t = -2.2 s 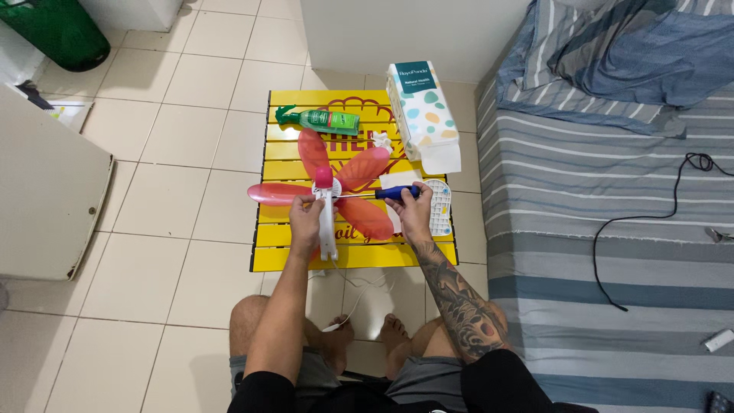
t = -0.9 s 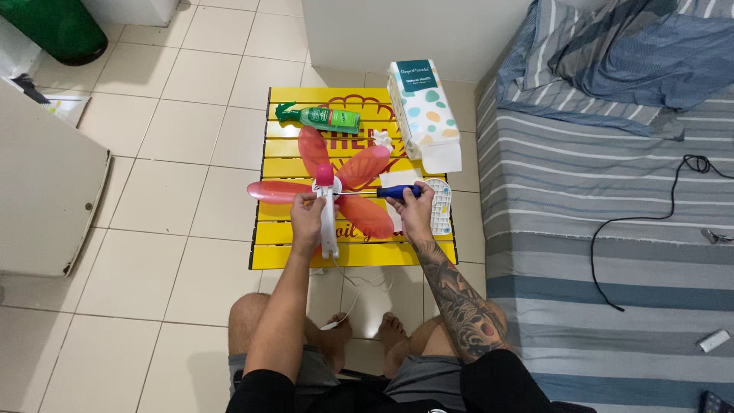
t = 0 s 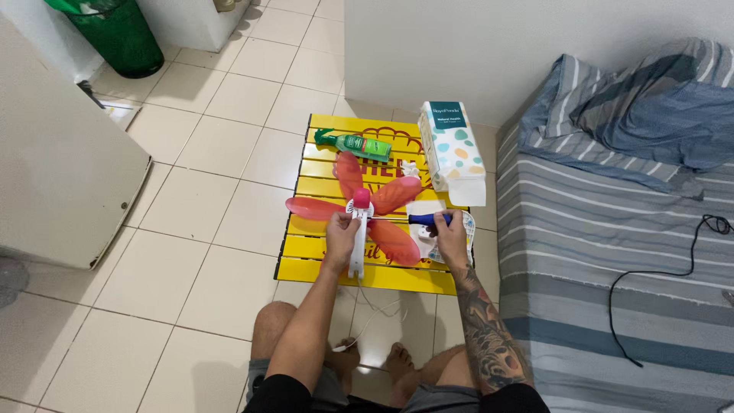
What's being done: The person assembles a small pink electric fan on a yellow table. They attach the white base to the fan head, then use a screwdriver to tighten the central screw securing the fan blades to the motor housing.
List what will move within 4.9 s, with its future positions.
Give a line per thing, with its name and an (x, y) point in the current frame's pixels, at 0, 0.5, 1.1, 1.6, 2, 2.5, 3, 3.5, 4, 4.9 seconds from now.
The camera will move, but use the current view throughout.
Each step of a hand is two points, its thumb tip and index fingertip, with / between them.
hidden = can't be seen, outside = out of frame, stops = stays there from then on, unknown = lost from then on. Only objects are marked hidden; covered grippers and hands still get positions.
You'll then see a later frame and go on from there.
blue-handled screwdriver: (415, 219) (415, 218) (414, 221) (413, 223) (413, 222) (408, 220) (400, 216) (387, 206) (387, 205) (392, 207)
left hand: (358, 219)/(354, 216) (364, 219)/(357, 217) (367, 223)/(355, 217) (366, 223)/(354, 217) (365, 224)/(353, 217) (358, 223)/(346, 215) (352, 215)/(340, 209) (337, 208)/(326, 199) stops
right hand: (437, 214)/(440, 213) (434, 216)/(438, 214) (437, 214)/(436, 218) (435, 216)/(434, 218) (432, 215)/(433, 219) (423, 227)/(427, 215) (416, 229)/(420, 213) (401, 220)/(408, 201) (403, 219)/(410, 199) (408, 220)/(416, 200)

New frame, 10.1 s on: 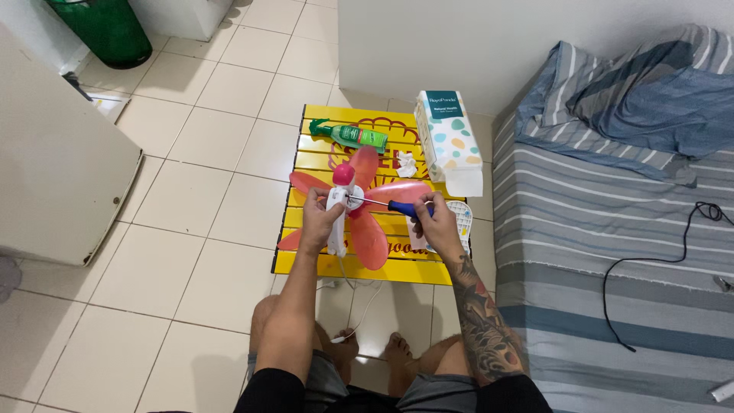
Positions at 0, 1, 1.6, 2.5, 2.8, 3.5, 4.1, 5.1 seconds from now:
right hand: (416, 207)/(421, 204) (411, 220)/(418, 207) (413, 214)/(419, 210) (417, 215)/(421, 215) (414, 221)/(421, 211) (414, 219)/(417, 219) (409, 222)/(414, 214) (413, 227)/(422, 211)

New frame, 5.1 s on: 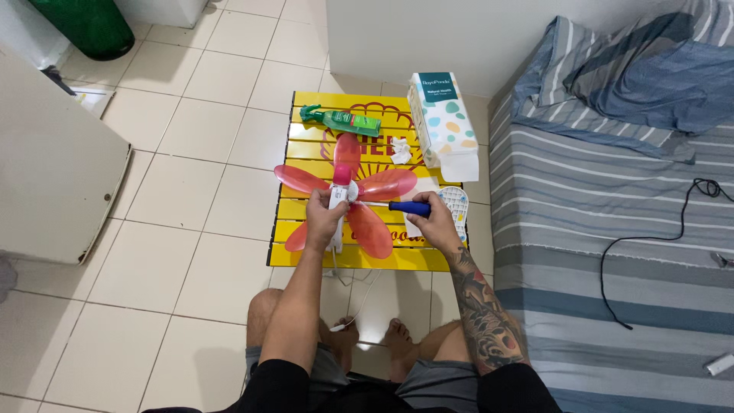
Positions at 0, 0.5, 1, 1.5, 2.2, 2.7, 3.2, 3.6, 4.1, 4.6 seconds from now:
small pink electric fan: (345, 190) (346, 192) (347, 189) (349, 185) (351, 184) (353, 185) (352, 184) (352, 183) (353, 185) (360, 183)
blue-handled screwdriver: (395, 205) (395, 203) (391, 201) (394, 192) (395, 196) (397, 199) (394, 204) (394, 204) (396, 199) (405, 194)
right hand: (409, 216)/(418, 200) (409, 213)/(418, 199) (407, 213)/(415, 197) (412, 200)/(422, 187) (418, 195)/(422, 191) (414, 203)/(420, 196) (410, 211)/(418, 196) (412, 210)/(418, 197) (415, 208)/(421, 194) (425, 204)/(434, 190)

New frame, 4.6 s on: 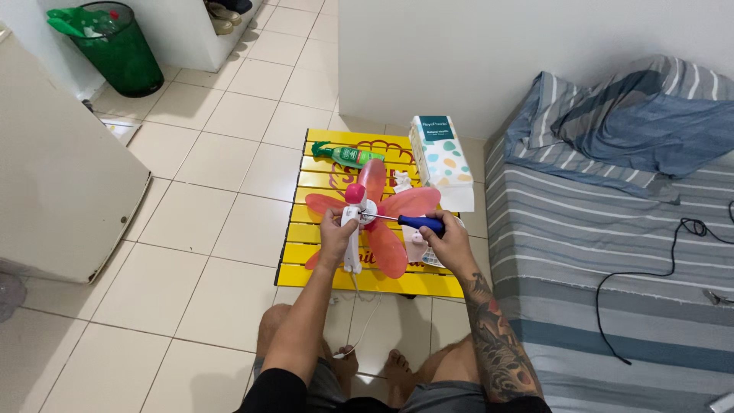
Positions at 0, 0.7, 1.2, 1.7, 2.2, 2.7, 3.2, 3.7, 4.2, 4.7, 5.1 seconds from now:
small pink electric fan: (364, 210) (369, 195) (368, 196) (367, 198) (363, 200) (362, 203) (362, 205) (363, 207) (351, 204) (367, 196) (377, 196)
blue-handled screwdriver: (405, 220) (408, 219) (407, 219) (406, 221) (406, 214) (405, 215) (405, 217) (405, 220) (402, 228) (414, 191) (410, 181)
left hand: (356, 220)/(347, 212) (359, 203)/(348, 197) (357, 206)/(348, 199) (356, 208)/(346, 201) (355, 210)/(344, 203) (355, 214)/(345, 207) (357, 215)/(346, 208) (358, 217)/(348, 209) (348, 213)/(337, 206) (375, 225)/(361, 207) (387, 234)/(373, 210)
right hand: (423, 230)/(431, 217) (428, 227)/(435, 215) (423, 231)/(432, 215) (421, 234)/(429, 218) (421, 226)/(432, 209) (421, 223)/(429, 209) (422, 224)/(428, 215) (424, 223)/(426, 225) (421, 234)/(420, 223) (404, 204)/(404, 209) (396, 190)/(389, 195)

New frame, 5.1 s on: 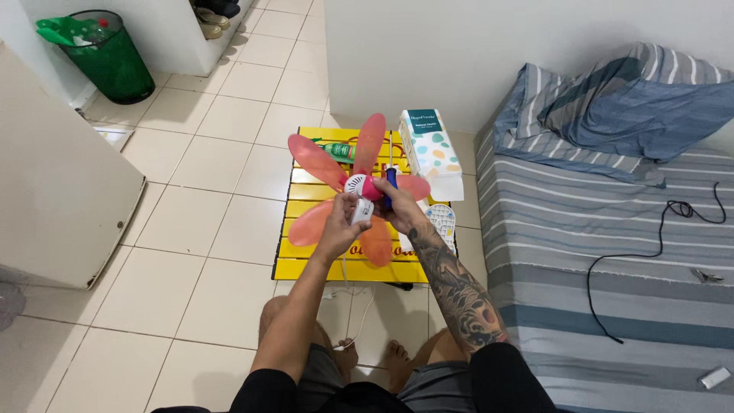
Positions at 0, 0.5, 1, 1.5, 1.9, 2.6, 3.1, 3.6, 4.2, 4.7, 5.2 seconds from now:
small pink electric fan: (359, 187) (355, 184) (356, 185) (357, 181) (357, 182) (345, 173) (348, 166) (363, 174) (341, 165) (374, 173) (382, 161)
left hand: (371, 224)/(356, 201) (366, 223)/(358, 206) (363, 223)/(358, 210) (360, 219)/(357, 217) (362, 216)/(355, 220) (364, 216)/(354, 201) (367, 215)/(352, 195) (368, 222)/(360, 198) (370, 224)/(355, 195) (369, 225)/(360, 206) (374, 223)/(363, 204)
right hand: (378, 180)/(371, 186) (381, 179)/(370, 184) (371, 179)/(358, 183) (364, 187)/(359, 182) (363, 192)/(362, 190) (386, 183)/(379, 184) (375, 190)/(372, 182) (363, 203)/(355, 190) (379, 184)/(377, 173) (375, 196)/(374, 190) (381, 184)/(368, 171)

